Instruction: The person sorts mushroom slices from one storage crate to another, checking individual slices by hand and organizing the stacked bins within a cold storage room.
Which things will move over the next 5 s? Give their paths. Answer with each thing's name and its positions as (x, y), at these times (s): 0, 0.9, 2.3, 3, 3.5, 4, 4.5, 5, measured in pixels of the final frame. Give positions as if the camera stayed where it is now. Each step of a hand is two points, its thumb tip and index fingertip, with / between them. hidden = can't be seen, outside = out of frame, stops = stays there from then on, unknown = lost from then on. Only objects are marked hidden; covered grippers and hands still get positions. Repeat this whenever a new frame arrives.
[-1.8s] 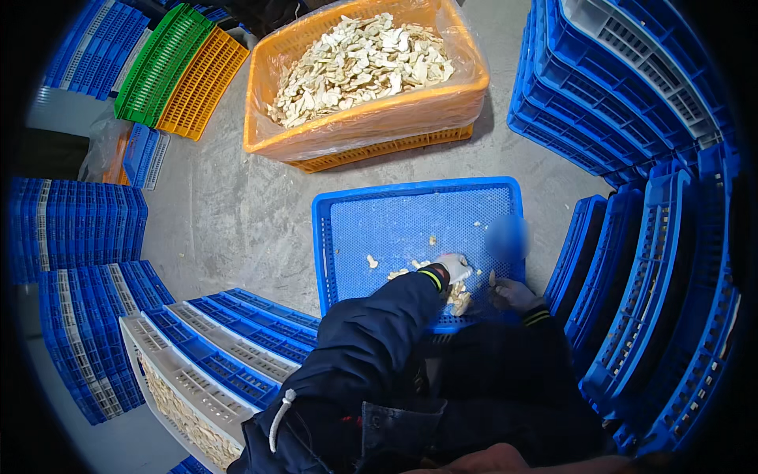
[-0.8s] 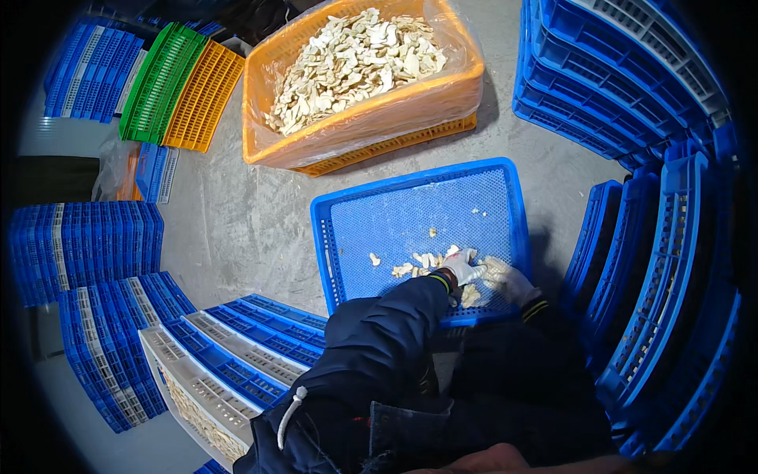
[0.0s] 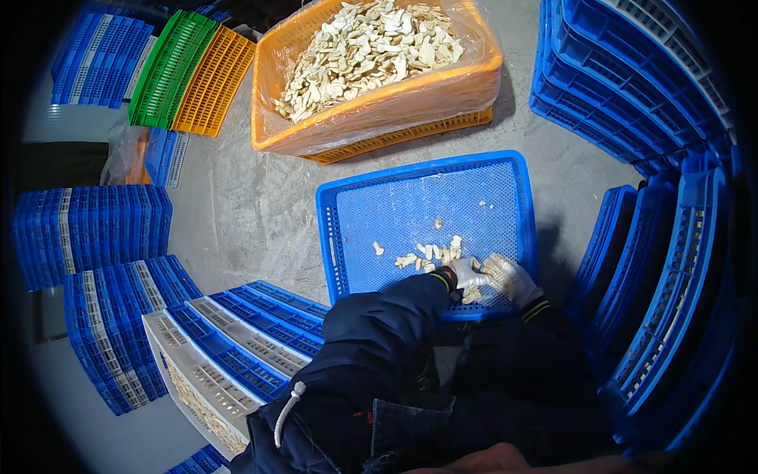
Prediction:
translucent plastic mesh liner: (429, 233) (419, 233) (433, 223) (465, 257) (419, 318) (202, 460) (160, 426) (133, 426)
handful of mushroom slices: (477, 286) (477, 284) hidden (557, 373) outside hidden hidden hidden
left hand: (486, 279)/(476, 271) (495, 269)/(492, 274) (427, 219)/(405, 219) (407, 314)/(375, 312) (331, 370)/(358, 366) (171, 428)/(201, 430) (223, 462)/outside outside
right hand: (500, 270)/(492, 259) (494, 261)/(484, 248) (518, 255)/(512, 238) (549, 322)/(549, 296) (553, 413)/(562, 373) outside/(184, 432) outside (117, 472)/(158, 443)

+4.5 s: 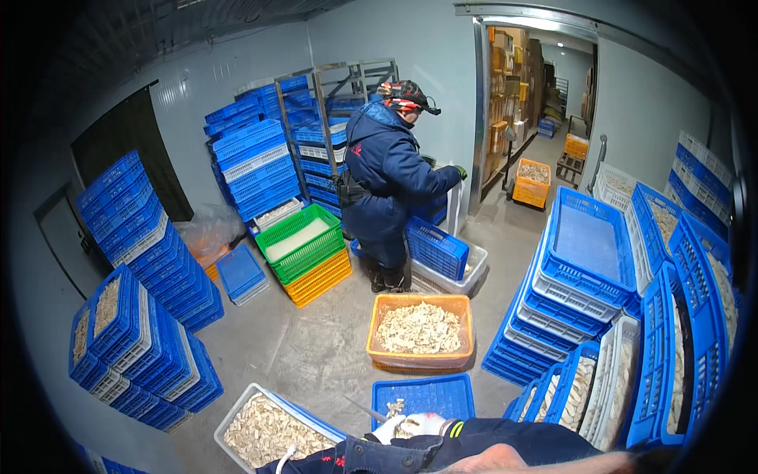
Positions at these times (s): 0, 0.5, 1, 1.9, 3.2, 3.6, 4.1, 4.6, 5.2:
translucent plastic mesh liner: (377, 415) (380, 409) (387, 422) (380, 422) (365, 384) (361, 392) (375, 384) (377, 390) (385, 409)
handful of mushroom slices: (409, 427) hidden hidden hidden (419, 409) hidden hidden hidden (454, 407)
left hand: (406, 420)/(416, 423) (407, 409)/(420, 409) (400, 402)/(414, 402) (399, 403)/(412, 402) (386, 421)/(405, 405) (390, 423)/(409, 410) (400, 424)/(417, 407) (407, 423)/(421, 414) (401, 429)/(409, 414)
right hand: (402, 428)/(404, 425) (412, 402)/(412, 403) (411, 403)/(410, 402) (408, 413)/(408, 410) (412, 409)/(413, 401) (409, 403)/(407, 402) (425, 403)/(421, 403) (433, 406)/(428, 406) (453, 392)/(445, 397)

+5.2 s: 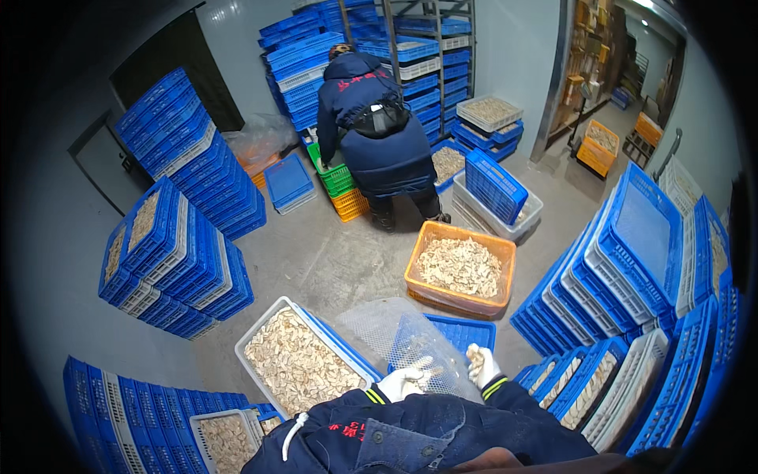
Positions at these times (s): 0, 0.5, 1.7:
translucent plastic mesh liner: (409, 348) (410, 358) (481, 279)
left hand: (419, 374)/(431, 359) (407, 383)/(420, 362) (473, 290)/(455, 261)
right hand: (479, 346)/(470, 349) (485, 305)/(482, 305) (504, 318)/(509, 282)

